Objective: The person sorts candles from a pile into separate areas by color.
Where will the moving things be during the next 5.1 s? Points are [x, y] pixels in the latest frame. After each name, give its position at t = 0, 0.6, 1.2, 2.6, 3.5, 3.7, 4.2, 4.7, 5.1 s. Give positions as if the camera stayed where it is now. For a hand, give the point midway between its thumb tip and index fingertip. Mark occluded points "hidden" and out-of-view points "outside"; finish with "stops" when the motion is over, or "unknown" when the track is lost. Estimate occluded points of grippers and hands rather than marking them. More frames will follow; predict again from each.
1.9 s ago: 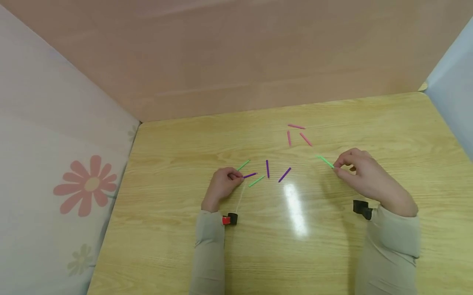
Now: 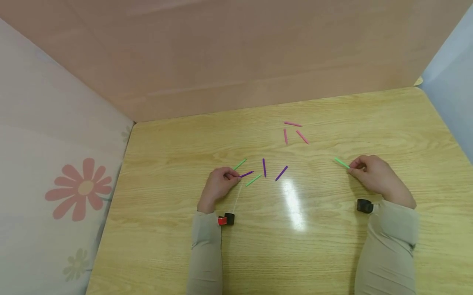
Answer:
green candle: [240, 164] [240, 164] [239, 165] [242, 168] [239, 166] [238, 165] [264, 164] [304, 177] [319, 179]
left hand: [242, 179] [235, 170] [237, 172] [239, 174] [237, 172] [235, 170] [262, 171] [302, 182] [317, 187]

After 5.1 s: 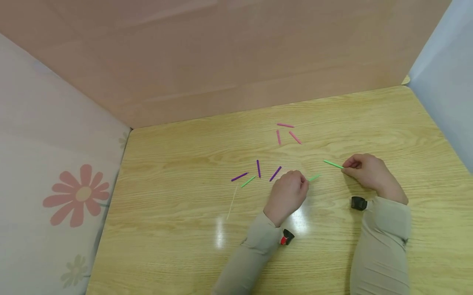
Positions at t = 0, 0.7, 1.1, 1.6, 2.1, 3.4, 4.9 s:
green candle: [312, 178] [327, 181] [328, 183] stops
left hand: [310, 185] [322, 190] [324, 190] [326, 193] [329, 192] [257, 182] [248, 188]

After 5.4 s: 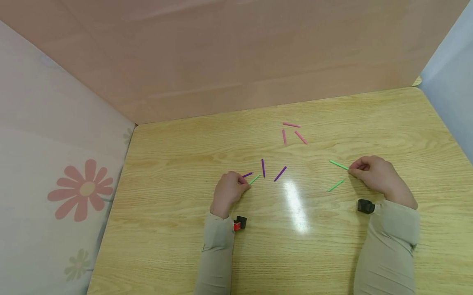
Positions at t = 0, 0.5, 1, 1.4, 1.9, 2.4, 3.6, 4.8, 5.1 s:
green candle: [253, 179] [253, 180] [253, 175] [255, 172] [267, 175] [291, 181] [326, 174] stops
left hand: [252, 189] [252, 188] [253, 183] [256, 180] [267, 182] [290, 189] [323, 181] stops

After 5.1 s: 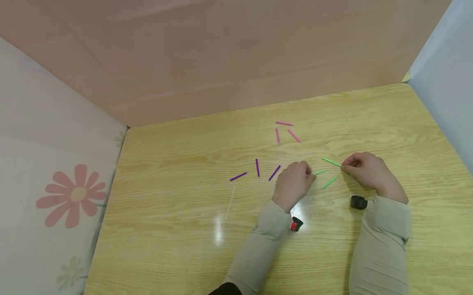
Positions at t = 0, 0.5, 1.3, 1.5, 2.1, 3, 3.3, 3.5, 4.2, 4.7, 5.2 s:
left hand: [317, 176] [265, 170] [237, 179] [237, 180] [237, 180] [237, 179] [236, 178] stops
right hand: [349, 167] [349, 167] [349, 166] [349, 166] [349, 166] [334, 159] [304, 160] [290, 165] [284, 176] [285, 178] [286, 179]

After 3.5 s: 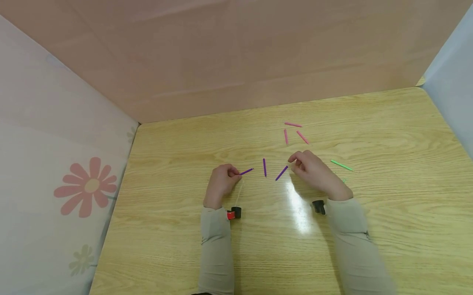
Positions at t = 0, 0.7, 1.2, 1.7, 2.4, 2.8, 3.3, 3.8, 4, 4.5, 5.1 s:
purple candle: [246, 171] [247, 171] [245, 168] [245, 168] [250, 162] [255, 157] [257, 156] stops
left hand: [243, 177] [243, 177] [242, 175] [242, 174] [247, 168] [252, 163] [253, 161] [253, 161] [253, 161] [253, 160] [262, 158]
right hand: [297, 166] [291, 177] [292, 179] stops

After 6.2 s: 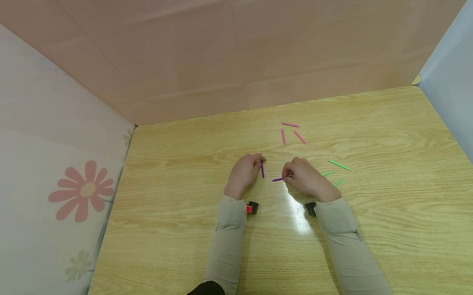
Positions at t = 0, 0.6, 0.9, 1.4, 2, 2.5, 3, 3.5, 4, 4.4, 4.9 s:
purple candle: [262, 169] [265, 174] [266, 175] [264, 174] [263, 174] [252, 171] [248, 169] [249, 171] stops
left hand: [266, 162] [264, 173] [263, 177] [261, 180] [260, 183] [252, 182] stops

